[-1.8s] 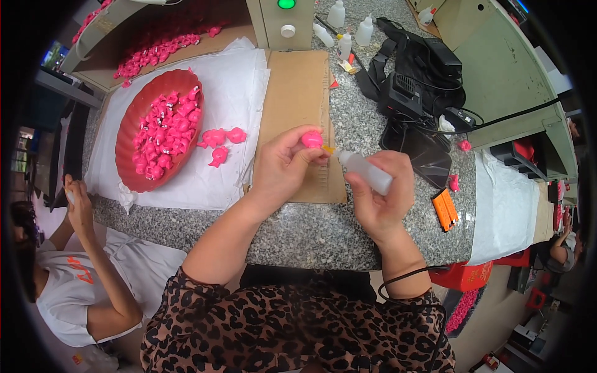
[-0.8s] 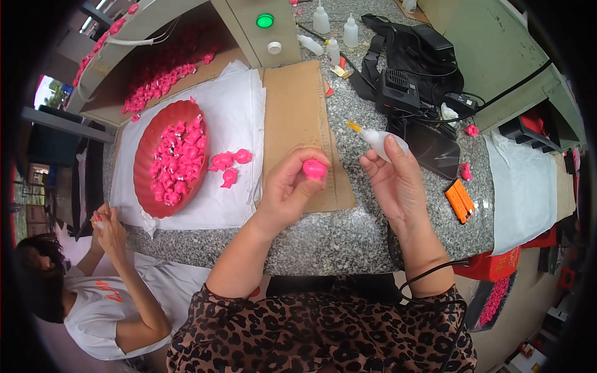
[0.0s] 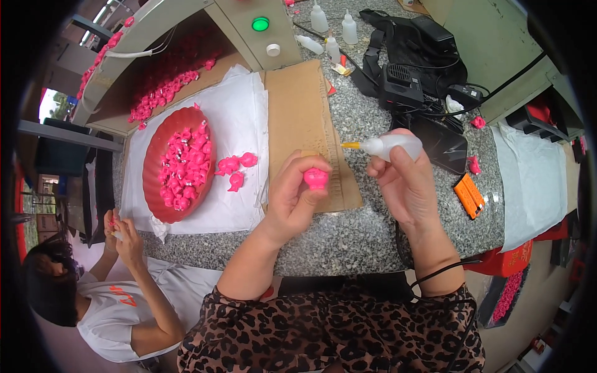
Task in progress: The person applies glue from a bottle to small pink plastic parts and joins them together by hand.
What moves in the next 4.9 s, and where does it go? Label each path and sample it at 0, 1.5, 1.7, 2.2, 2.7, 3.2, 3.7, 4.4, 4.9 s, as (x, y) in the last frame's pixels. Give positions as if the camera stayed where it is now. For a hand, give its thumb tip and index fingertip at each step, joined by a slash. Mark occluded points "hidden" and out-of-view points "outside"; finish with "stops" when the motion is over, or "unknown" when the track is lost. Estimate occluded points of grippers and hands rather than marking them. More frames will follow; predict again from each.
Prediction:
small pink plastic toy part: (316, 179) (314, 160) (314, 159) (314, 158) (315, 167) (313, 177) (305, 173) (295, 162) (300, 163)
translucent glue bottle with yellow nozzle: (391, 146) (368, 194) (359, 198) (396, 158) (394, 146) (393, 144) stops
left hand: (330, 190)/(328, 170) (320, 168)/(317, 149) (321, 168)/(316, 148) (323, 170)/(322, 149) (327, 177)/(323, 159) (324, 188)/(323, 169) (303, 183)/(318, 165) (276, 154)/(303, 160) (284, 156)/(310, 161)
right hand: (403, 146)/(391, 137) (348, 204)/(375, 178) (342, 208)/(366, 187) (390, 159)/(400, 147) (407, 136)/(394, 140) (407, 134)/(394, 139) (407, 132)/(395, 135) stops

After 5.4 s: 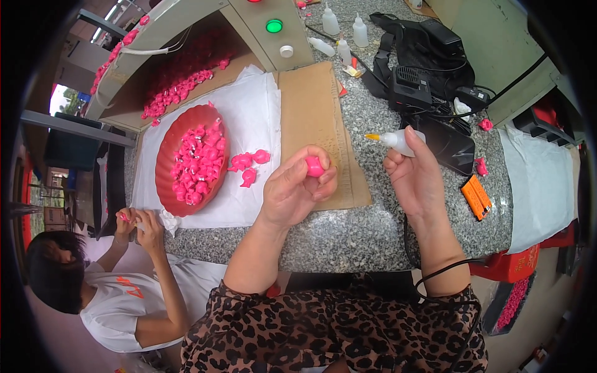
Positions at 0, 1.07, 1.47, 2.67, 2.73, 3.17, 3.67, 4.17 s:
small pink plastic toy part: (314, 167) (318, 167) (320, 167) (323, 167) (324, 167) (325, 169) (333, 173) (338, 174)
translucent glue bottle with yellow nozzle: (401, 141) (401, 140) (402, 140) (397, 145) (397, 145) (395, 157) (381, 176) (378, 179)
right hand: (413, 130)/(406, 134) (414, 130)/(403, 133) (416, 131)/(404, 134) (400, 146)/(395, 131) (401, 146)/(396, 130) (391, 149)/(381, 139) (350, 186)/(348, 158) (346, 189)/(342, 162)

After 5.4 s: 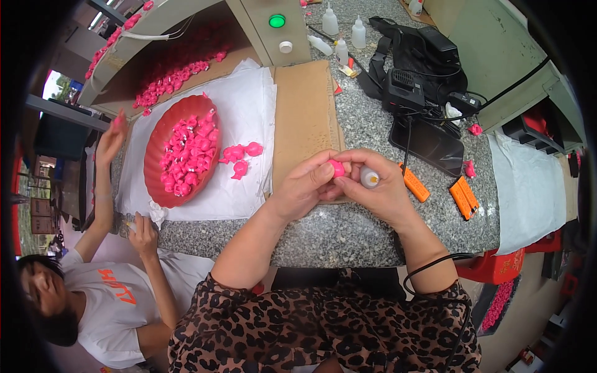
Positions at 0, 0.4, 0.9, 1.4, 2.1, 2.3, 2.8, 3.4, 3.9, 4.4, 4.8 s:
left hand: (332, 166)/(352, 167) (338, 189)/(335, 161) (333, 188)/(334, 161) (335, 178)/(341, 156) (337, 169)/(336, 148) (338, 169)/(337, 151) (337, 173)/(332, 158) (334, 183)/(331, 164) (335, 184)/(332, 165) stops
right hand: (340, 184)/(337, 161) (343, 187)/(338, 165) (344, 186)/(340, 163) (348, 182)/(340, 157) (343, 172)/(342, 154) (343, 173)/(340, 156) (341, 176)/(340, 162) (340, 185)/(342, 170) stops

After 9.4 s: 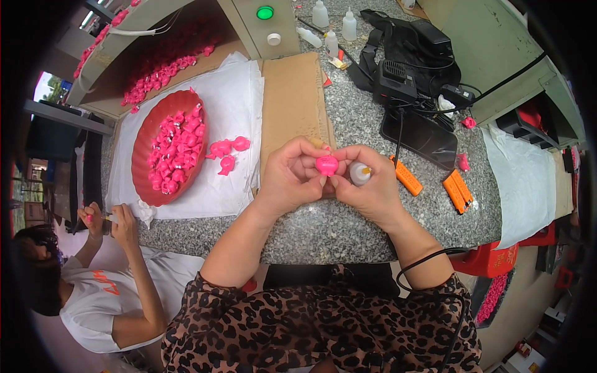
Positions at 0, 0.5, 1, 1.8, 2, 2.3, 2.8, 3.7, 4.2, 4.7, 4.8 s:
small pink plastic toy part: (326, 165) (326, 164) (326, 164) (327, 163) (326, 163) (326, 163) (326, 163) (327, 151) (328, 153) (327, 155) (328, 158)

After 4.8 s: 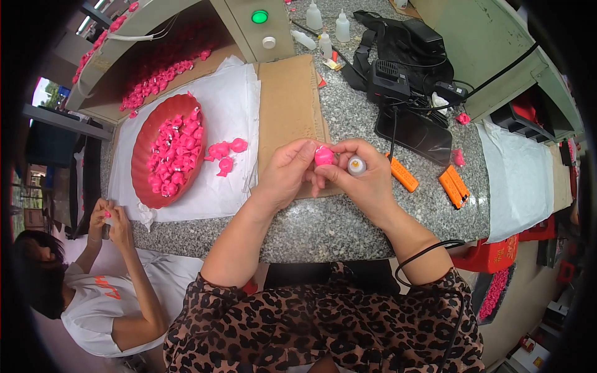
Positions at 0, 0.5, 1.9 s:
left hand: (310, 141)/(332, 153) (309, 142)/(333, 150) (325, 166)/(314, 148)
right hand: (325, 170)/(332, 154) (325, 170)/(331, 151) (338, 156)/(333, 144)

